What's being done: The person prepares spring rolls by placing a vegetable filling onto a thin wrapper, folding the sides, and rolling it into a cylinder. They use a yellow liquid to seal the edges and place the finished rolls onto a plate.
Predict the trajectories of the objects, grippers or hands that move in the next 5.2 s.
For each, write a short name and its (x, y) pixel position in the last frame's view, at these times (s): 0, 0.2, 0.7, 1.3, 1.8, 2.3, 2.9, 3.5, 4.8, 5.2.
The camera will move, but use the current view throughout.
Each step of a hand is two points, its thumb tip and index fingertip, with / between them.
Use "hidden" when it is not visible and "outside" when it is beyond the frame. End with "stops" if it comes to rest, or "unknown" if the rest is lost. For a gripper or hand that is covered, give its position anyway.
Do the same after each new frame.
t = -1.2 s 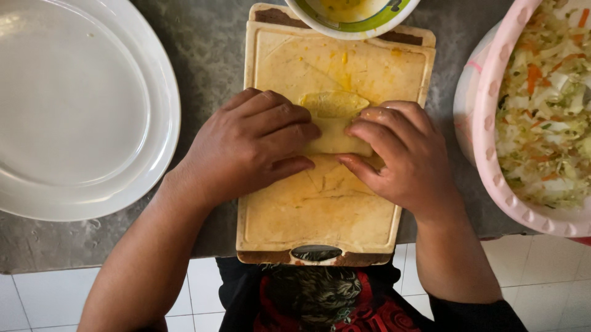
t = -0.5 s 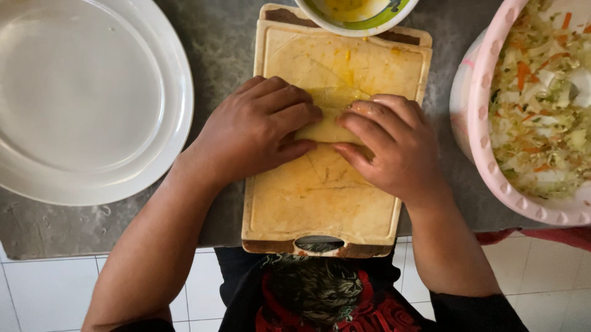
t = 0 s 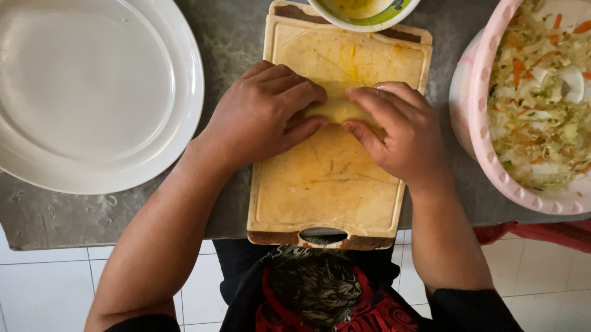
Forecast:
pale yellow spring roll: (336, 105) (338, 102) (340, 101) (342, 99) (339, 97) (340, 84) (347, 76) (352, 81) (377, 28) outside
left hand: (322, 121)/(317, 99) (324, 116)/(315, 97) (326, 116)/(322, 93) (325, 98)/(319, 75) (320, 89)/(315, 72) (288, 56)/(292, 31) (255, 37)/(254, 22) (256, 42)/(254, 22) (320, 83)/(318, 71) (322, 84)/(317, 74)
right hand: (339, 124)/(350, 92) (347, 116)/(357, 94) (345, 106)/(355, 91) (356, 97)/(361, 84) (353, 102)/(354, 90) (348, 104)/(363, 65) (340, 100)/(337, 50) (344, 91)/(348, 50) (384, 32)/outside outside

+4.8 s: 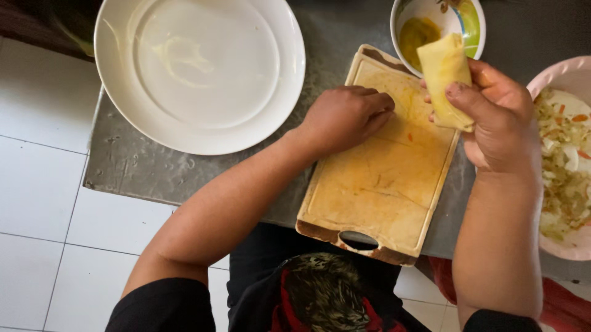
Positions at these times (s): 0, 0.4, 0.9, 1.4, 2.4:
pale yellow spring roll: (447, 83) (327, 22) (255, 15) (188, 8) (188, 8)
left hand: (387, 116)/(386, 109) (389, 117)/(384, 111) (385, 105)/(388, 90) (387, 107)/(399, 76) (298, 186)/(298, 165)
right hand: (453, 85)/(444, 60) (335, 23)/outside unknown

